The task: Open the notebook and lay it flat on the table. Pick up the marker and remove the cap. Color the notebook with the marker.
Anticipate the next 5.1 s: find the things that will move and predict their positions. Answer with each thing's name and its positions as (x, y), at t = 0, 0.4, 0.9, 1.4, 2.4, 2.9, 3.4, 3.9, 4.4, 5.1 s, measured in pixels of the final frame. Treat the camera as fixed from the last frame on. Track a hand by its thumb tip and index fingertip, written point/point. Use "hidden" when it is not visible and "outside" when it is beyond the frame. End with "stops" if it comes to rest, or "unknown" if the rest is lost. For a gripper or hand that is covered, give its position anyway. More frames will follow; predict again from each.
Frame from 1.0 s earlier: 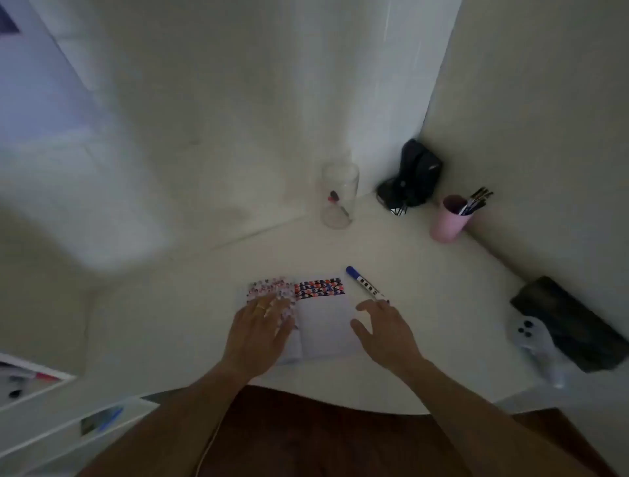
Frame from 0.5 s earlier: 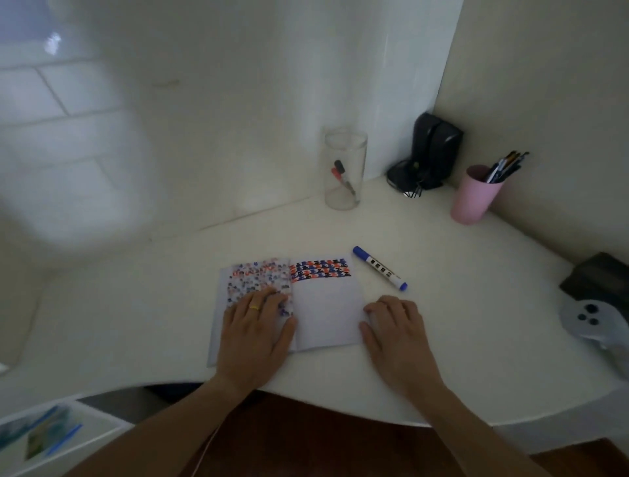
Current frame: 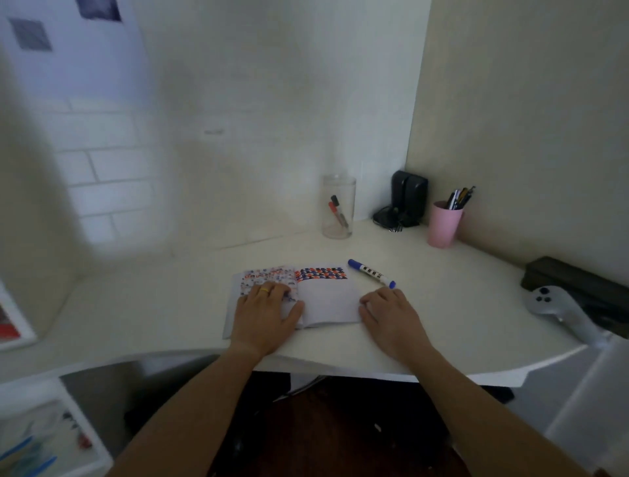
white marker with blue end: (374, 274) (374, 274) (368, 269) (328, 242) (327, 243) (334, 251) (327, 262) stops
blue marker cap: (355, 265) (355, 265) (355, 263) (304, 251) (306, 258) (285, 257) (288, 264) stops
left hand: (299, 307)/(286, 305) (300, 305)/(285, 304) (308, 287)/(307, 268) (309, 269)/(303, 250) (303, 253)/(299, 264) (293, 266)/(295, 262) (291, 279)/(294, 266) stops
right hand: (365, 305)/(365, 310) (362, 303)/(362, 305) (370, 267)/(368, 259) (323, 242)/(325, 237) (307, 244)/(304, 255) (314, 256)/(312, 254) (308, 270)/(306, 270) stops

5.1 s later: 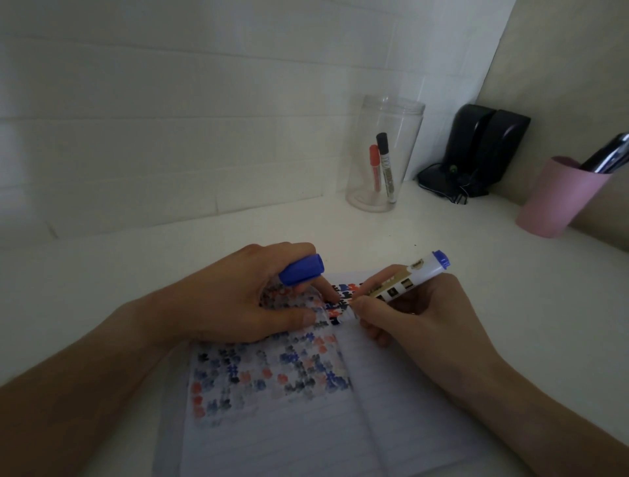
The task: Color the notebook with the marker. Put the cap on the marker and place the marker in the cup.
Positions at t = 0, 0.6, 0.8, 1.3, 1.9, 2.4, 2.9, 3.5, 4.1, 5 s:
white marker with blue end: (399, 283) (406, 280) (433, 258) (420, 255) (407, 249) (395, 260) (395, 271) (382, 304) (456, 53) (395, 164)
blue marker cap: (302, 269) (302, 270) (303, 268) (297, 230) (316, 248) (329, 262) (332, 273) (362, 236) (507, 8) (389, 129)
left hand: (323, 312)/(326, 287) (322, 310)/(328, 282) (323, 312)/(329, 286) (292, 224)/(307, 252) (325, 257)/(325, 238) (333, 269)/(334, 250) (349, 268)/(342, 262) (325, 247)/(331, 200) (292, 219)/(298, 214) (298, 233)/(305, 218)
right hand: (357, 302)/(356, 301) (366, 297)/(366, 302) (389, 268)/(385, 269) (404, 252)/(389, 259) (419, 256)/(393, 241) (405, 261)/(376, 247) (403, 273)/(377, 261) (386, 272)/(378, 228) (478, 45)/outside (416, 92)/(415, 85)

